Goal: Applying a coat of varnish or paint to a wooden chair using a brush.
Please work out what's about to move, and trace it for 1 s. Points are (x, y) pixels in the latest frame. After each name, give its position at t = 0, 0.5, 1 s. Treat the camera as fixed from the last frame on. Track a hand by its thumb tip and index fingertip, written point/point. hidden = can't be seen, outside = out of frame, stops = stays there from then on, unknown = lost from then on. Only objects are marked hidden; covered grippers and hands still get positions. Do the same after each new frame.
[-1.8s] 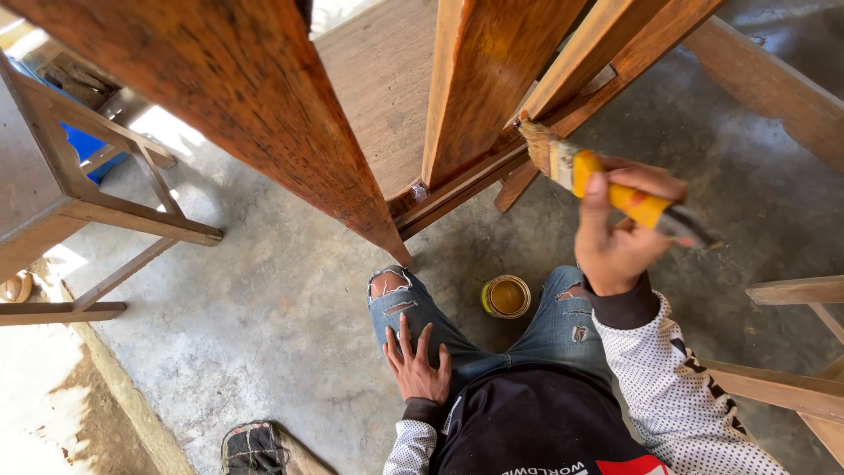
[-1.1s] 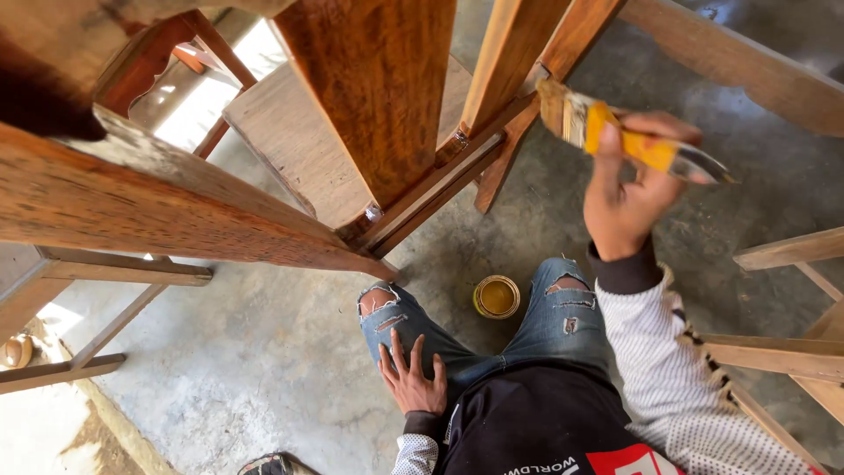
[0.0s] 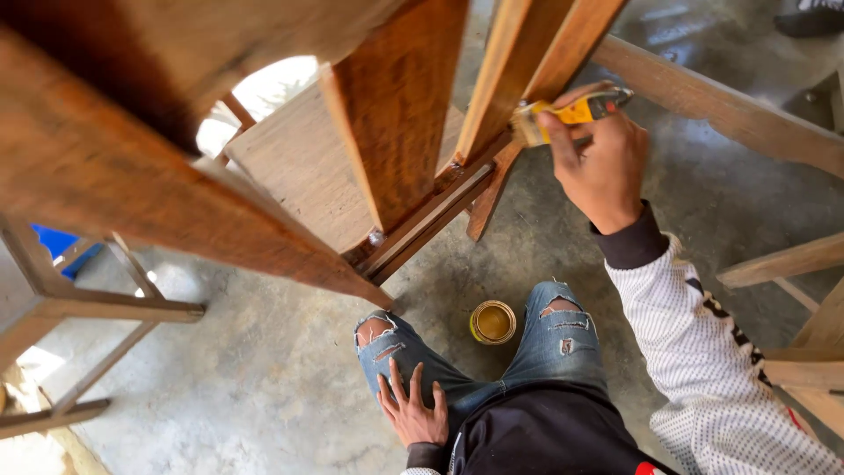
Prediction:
right hand: (551, 109)/(565, 103) (555, 119)/(568, 110) (553, 125)/(571, 120)

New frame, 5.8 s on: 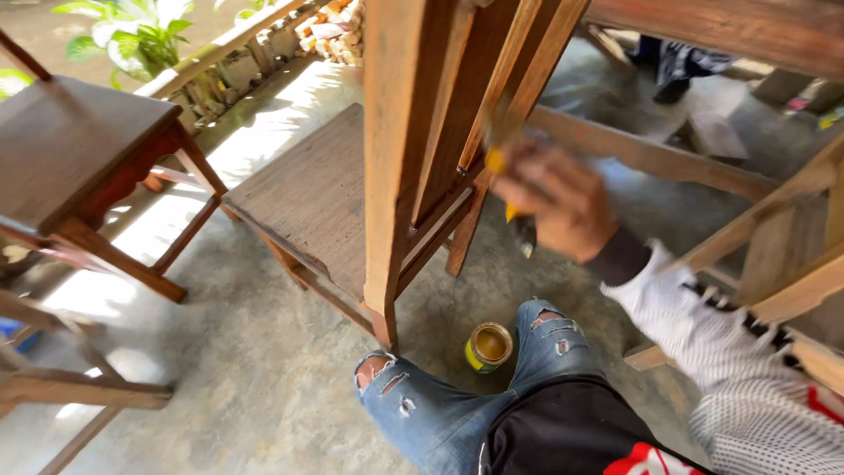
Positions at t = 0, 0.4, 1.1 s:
yellow-handled paintbrush: (505, 182) (550, 287) (562, 159)
right hand: (513, 182)/(507, 177) (545, 288)/(547, 279) (546, 142)/(544, 127)

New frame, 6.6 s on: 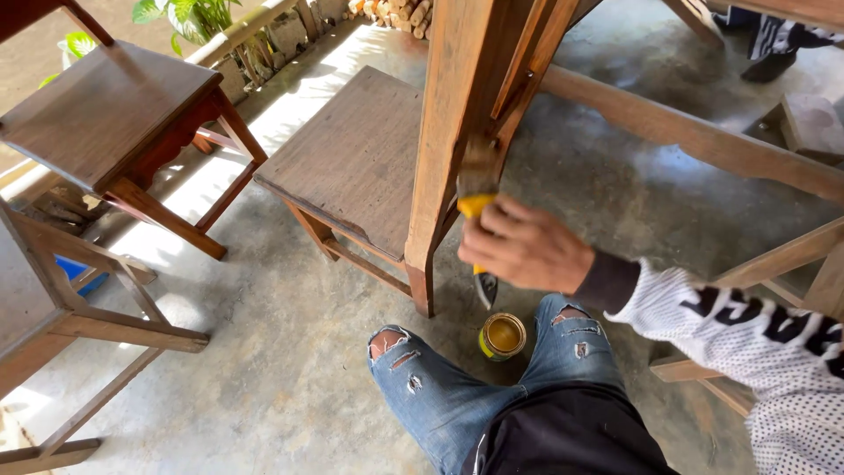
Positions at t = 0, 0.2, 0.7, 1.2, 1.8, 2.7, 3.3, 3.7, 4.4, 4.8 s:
yellow-handled paintbrush: (479, 218) (484, 219) (501, 225) (517, 264) (585, 338) (517, 276) (498, 152) (527, 154) (610, 270) (587, 292)
slat-back wooden chair with pale seat: (372, 165) (372, 165) (372, 165) (372, 165) (394, 154) (388, 159) (377, 176) (410, 179) (437, 149) (433, 165)
right hand: (473, 245)/(475, 236) (484, 240)/(479, 231) (498, 238)/(497, 230) (522, 282)/(512, 273) (567, 335)/(562, 324) (491, 261)/(497, 265) (482, 126)/(492, 142) (506, 129)/(503, 132) (598, 266)/(599, 263) (588, 284)/(589, 289)

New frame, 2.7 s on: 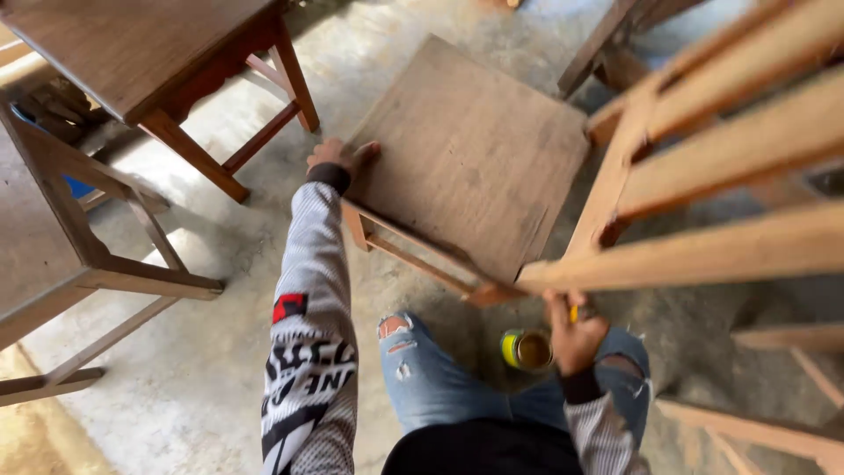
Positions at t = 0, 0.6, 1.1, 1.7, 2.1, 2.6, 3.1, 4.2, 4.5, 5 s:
yellow-handled paintbrush: (575, 313) (570, 147) (612, 164) (673, 318) (641, 336) (538, 318) (527, 318) (571, 334) (624, 318) (555, 306)
slat-back wooden chair with pale seat: (468, 165) (442, 173) (484, 192) (538, 177) (522, 189) (531, 187) stops
left hand: (377, 145)/(340, 154) (424, 246)/(402, 253) (526, 257)/(534, 275) (476, 263)/(455, 225) (465, 257)/(446, 212) (463, 225)/(466, 194) (455, 222)/(460, 192) (460, 227)/(467, 206) (446, 265)/(427, 229) (467, 403)/(460, 379)
right hand: (549, 289)/(554, 293) (562, 112)/(567, 132) (597, 130)/(591, 132) (660, 311)/(660, 307) (646, 331)/(643, 332) (532, 319)/(535, 316) (518, 316)/(522, 316) (593, 322)/(573, 327) (651, 322)/(631, 314) (544, 316)/(559, 313)

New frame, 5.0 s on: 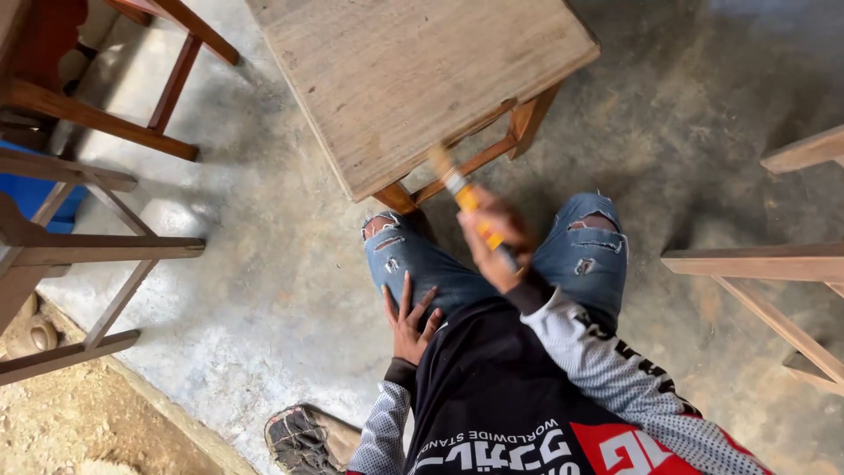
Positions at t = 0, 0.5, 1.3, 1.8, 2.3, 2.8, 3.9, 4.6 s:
yellow-handled paintbrush: (472, 207) (605, 132) (489, 196) (650, 109) (537, 168) (595, 139) (634, 122) (706, 149)
left hand: (438, 311)/(432, 289) (433, 308)/(432, 289) (431, 308)/(431, 291) (428, 309)/(428, 293) (428, 308)/(428, 292) (426, 308)/(426, 292) (424, 310)/(424, 293) (427, 297)/(423, 279)
right hand: (463, 221)/(474, 215) (580, 145)/(585, 146) (484, 213)/(483, 210) (625, 126)/(628, 121) (534, 181)/(539, 183) (593, 153)/(592, 155) (627, 133)/(621, 138) (689, 159)/(695, 157)

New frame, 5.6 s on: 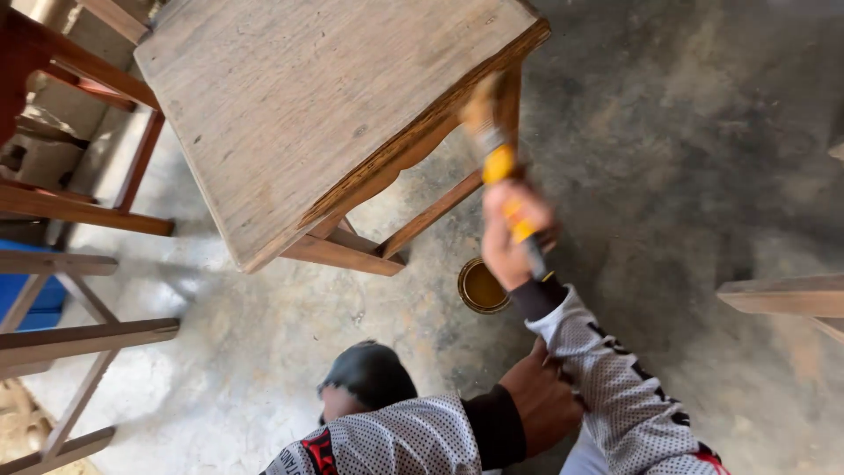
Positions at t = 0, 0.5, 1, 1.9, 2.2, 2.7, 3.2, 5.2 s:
yellow-handled paintbrush: (504, 178) (576, 177) (700, 119) (631, 105) (567, 134) (430, 232) (689, 138) (518, 257)
left hand: (568, 427)/(569, 407) outside/(474, 441) (469, 474)/(469, 413) (450, 469)/(449, 411) (450, 458)/(449, 400) (465, 461)/(467, 403) (378, 435)/(369, 423) unknown
right hand: (520, 183)/(538, 180) (560, 198)/(560, 199) (682, 127)/(684, 119) (624, 114)/(644, 111) (556, 154)/(574, 155) (434, 275)/(432, 233) (693, 169)/(684, 174) (507, 262)/(519, 259)

